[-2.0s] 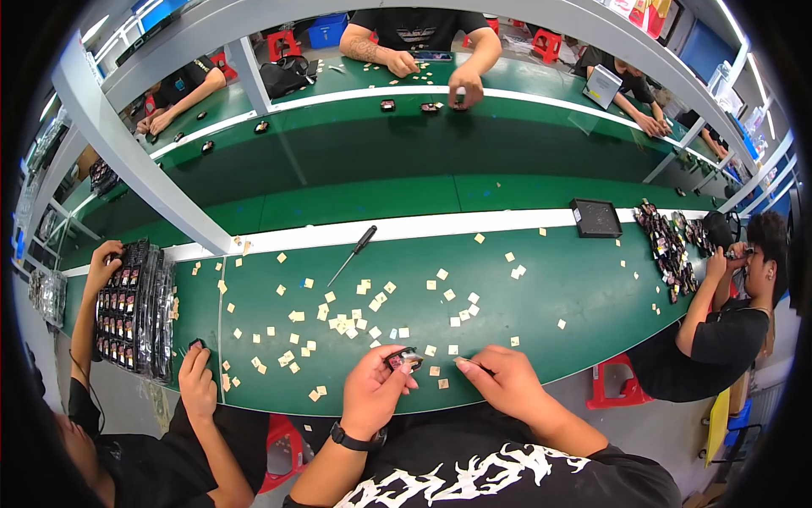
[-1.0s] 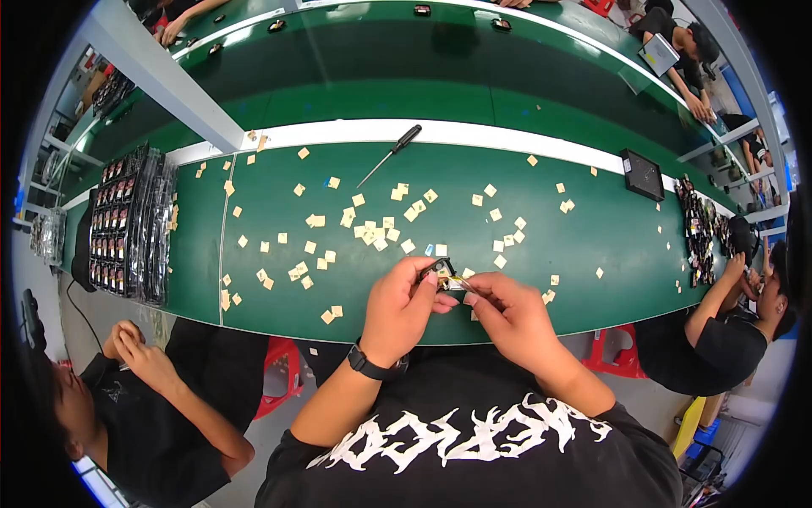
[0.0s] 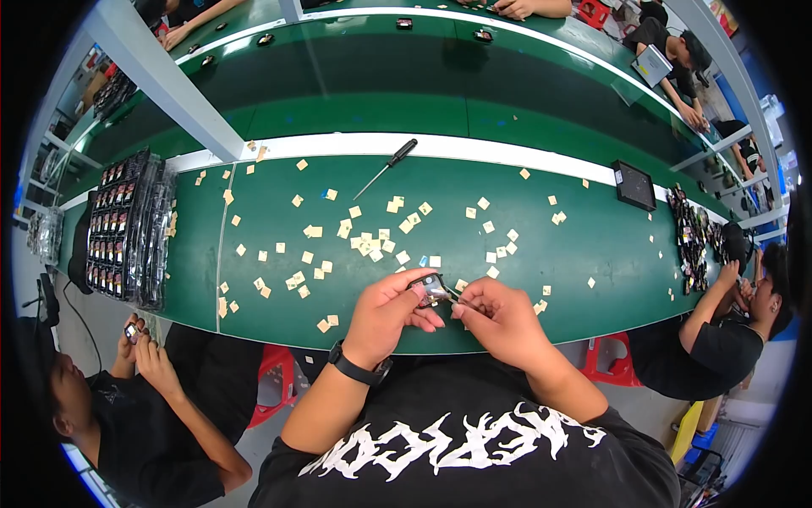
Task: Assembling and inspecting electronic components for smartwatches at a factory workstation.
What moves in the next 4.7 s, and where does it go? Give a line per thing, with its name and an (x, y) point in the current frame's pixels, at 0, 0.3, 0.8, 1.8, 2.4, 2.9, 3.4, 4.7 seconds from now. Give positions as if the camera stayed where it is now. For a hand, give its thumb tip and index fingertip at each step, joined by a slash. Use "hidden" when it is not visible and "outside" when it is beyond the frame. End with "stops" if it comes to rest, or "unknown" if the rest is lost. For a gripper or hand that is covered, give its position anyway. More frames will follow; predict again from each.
black smartwatch case with circuit board: (429, 288) (431, 289) (433, 291) (436, 288) (432, 295) (418, 278) (413, 282) hidden
metal tweezers: (453, 296) (448, 290) (451, 293) (450, 283) (465, 276) (446, 310) (436, 308) hidden
left hand: (420, 288)/(435, 274) (427, 293)/(437, 274) (432, 296)/(438, 273) (428, 299)/(436, 272) (428, 305)/(442, 281) (418, 288)/(421, 260) (412, 293)/(416, 263) (213, 265)/(199, 261)
right hand: (457, 311)/(463, 304) (452, 310)/(455, 291) (452, 301)/(452, 293) (444, 295)/(447, 297) (436, 299)/(447, 291) (447, 302)/(431, 272) (443, 313)/(422, 280) (672, 280)/(680, 274)

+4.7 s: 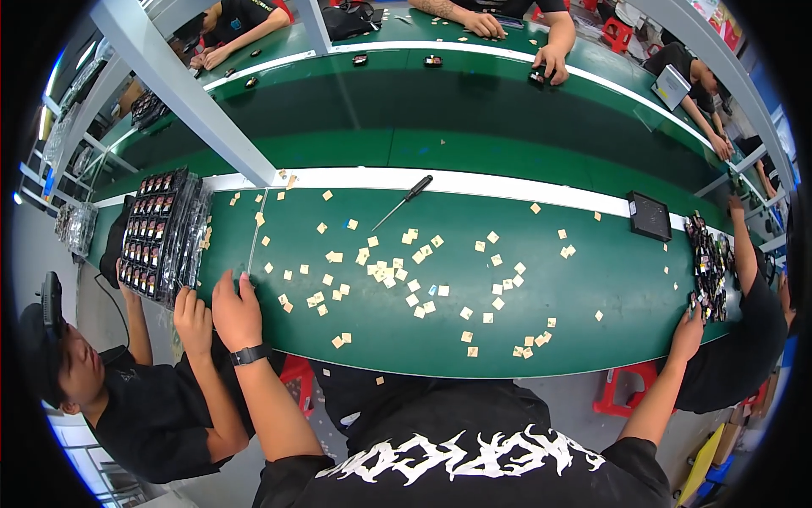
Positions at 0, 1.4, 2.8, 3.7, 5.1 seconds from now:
black smartwatch case with circuit board: hidden (688, 312) (493, 364) (428, 322) (393, 306)
left hand: (243, 277)/(230, 272) (412, 328)/(420, 322) (336, 408)/(456, 344) (425, 332)/(437, 308) (386, 318)/(390, 284)
right hand: (690, 311)/(699, 304) (686, 314)/(691, 313) (490, 362)/(491, 356) (455, 347)/(467, 354) (468, 329)/(465, 319)

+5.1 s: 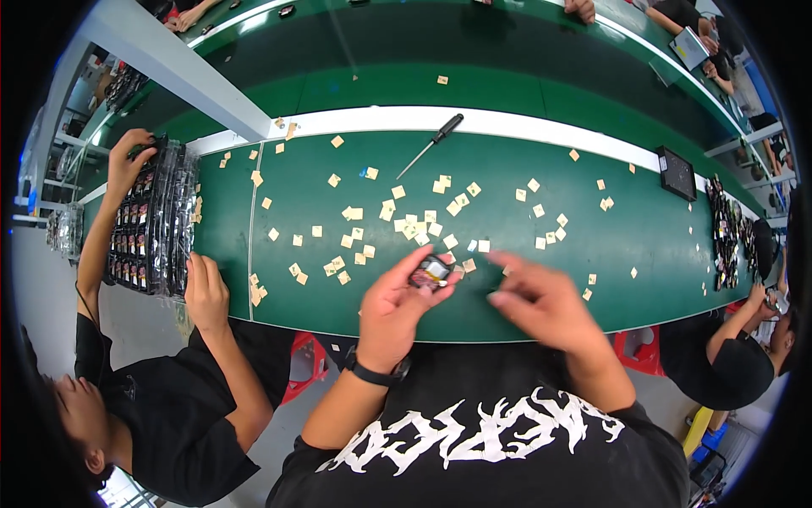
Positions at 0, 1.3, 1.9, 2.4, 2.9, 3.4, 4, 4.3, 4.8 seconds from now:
black smartwatch case with circuit board: (431, 272) (238, 252) stops
black smartwatch case with circuit board: hidden hidden (506, 288) (470, 285) (481, 294) (469, 286) stops
metal tweezers: hidden hidden (530, 330) (503, 289) (486, 292) (491, 307) (496, 283) (516, 274) (514, 273)
left hand: (420, 285)/(421, 244) (321, 276)/(309, 260) (517, 301)/(522, 264) (474, 296)/(479, 258) (469, 298)/(482, 262) (468, 295)/(482, 260) (466, 297)/(481, 263) (469, 305)/(483, 267) (465, 295)/(475, 260)
right hand: (511, 291)/(506, 280) (715, 258)/(720, 253) (539, 307)/(533, 297) (514, 306)/(515, 291) (505, 303)/(501, 293) (490, 309)/(487, 291) (482, 297)/(479, 293) (480, 290)/(488, 293) (485, 287)/(484, 276)

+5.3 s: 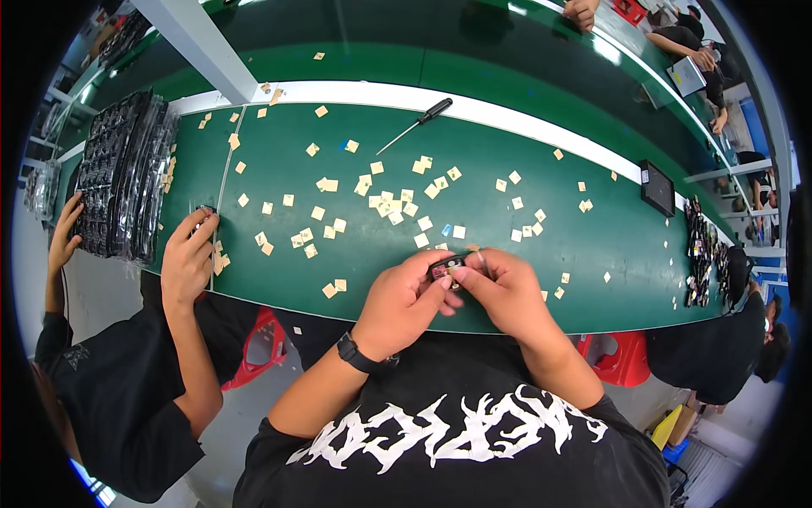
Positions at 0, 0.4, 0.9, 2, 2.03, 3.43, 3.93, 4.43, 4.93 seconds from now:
black smartwatch case with circuit board: (447, 271) (449, 273) (454, 280) (209, 227) (215, 224) stops
black smartwatch case with circuit board: hidden hidden hidden hidden hidden hidden (507, 296) (466, 291) (437, 280)
metal tweezers: (482, 262) (483, 264) (673, 269) hidden hidden hidden (528, 347) hidden hidden
left hand: (443, 282)/(453, 256) (441, 282)/(455, 263) (439, 294)/(458, 264) (194, 222)/(188, 221) (195, 222)/(186, 220) (447, 435)/(279, 182) (497, 277)/(514, 264) (459, 276)/(477, 265) (437, 290)/(454, 252)
right hand: (455, 273)/(459, 281) (464, 277)/(468, 290) (673, 266)/(683, 258) (692, 256)/(699, 247) (692, 255)/(699, 247) (682, 254)/(691, 249) (526, 313)/(529, 301) (482, 284)/(484, 268) (522, 272)/(524, 275)

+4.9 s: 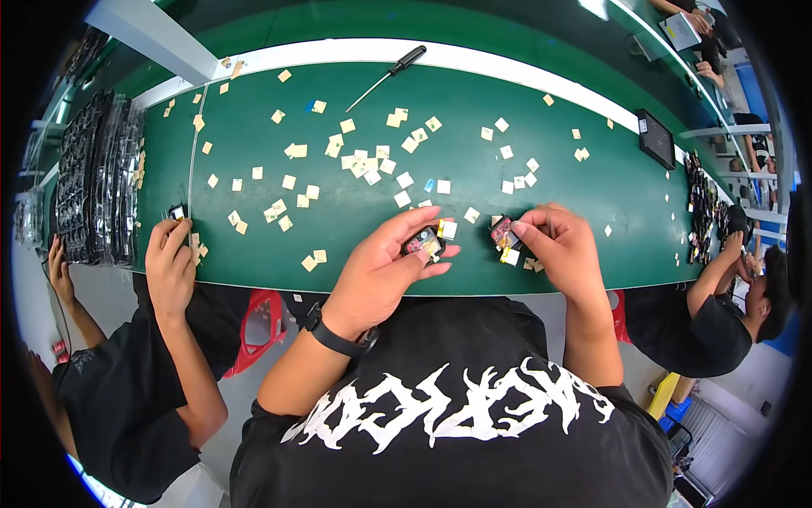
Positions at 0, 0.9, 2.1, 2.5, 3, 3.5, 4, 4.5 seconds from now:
black smartwatch case with circuit board: (424, 243) (418, 241) (422, 245) (422, 246) (423, 243) (422, 250) (422, 260) (418, 238)
metal tweezers: hidden (463, 268) (456, 254) (465, 254) (461, 241) hidden hidden hidden
left hand: (424, 253)/(439, 210) (419, 251)/(428, 208) (420, 250)/(430, 213) (422, 248)/(427, 208) (419, 254)/(432, 218) (416, 262)/(428, 220) (418, 272)/(439, 231) (419, 251)/(430, 225)
right hand: (516, 228)/(518, 231) (450, 273)/(475, 270) (452, 261)/(447, 230) (450, 262)/(445, 248) (438, 249)/(439, 248) (435, 244)/(454, 243) (433, 260)/(440, 255) (436, 237)/(436, 236)

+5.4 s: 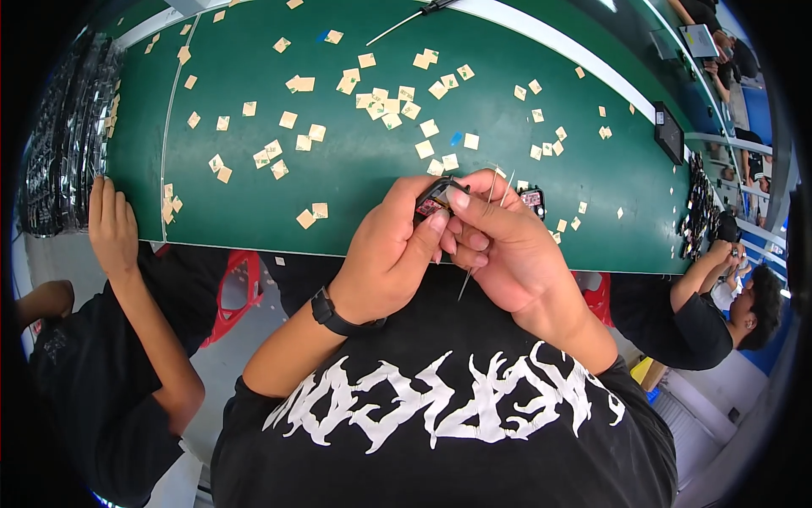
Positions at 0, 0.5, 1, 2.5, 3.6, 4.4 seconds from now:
black smartwatch case with circuit board: (438, 198) (438, 211) (448, 221) (445, 232) (454, 235) (456, 232)
metal tweezers: (482, 239) (517, 258) (547, 276) (459, 270) (456, 276) (460, 270)
left hand: (441, 215)/(449, 193) (441, 224)/(445, 194) (425, 246)/(462, 192) (427, 224)/(458, 206) (434, 224)/(460, 208) (438, 223)/(461, 205)
right hand: (458, 190)/(458, 193) (468, 212)/(462, 208) (505, 273)/(533, 269) (500, 266)/(489, 242) (505, 279)/(486, 248) (510, 272)/(495, 241)

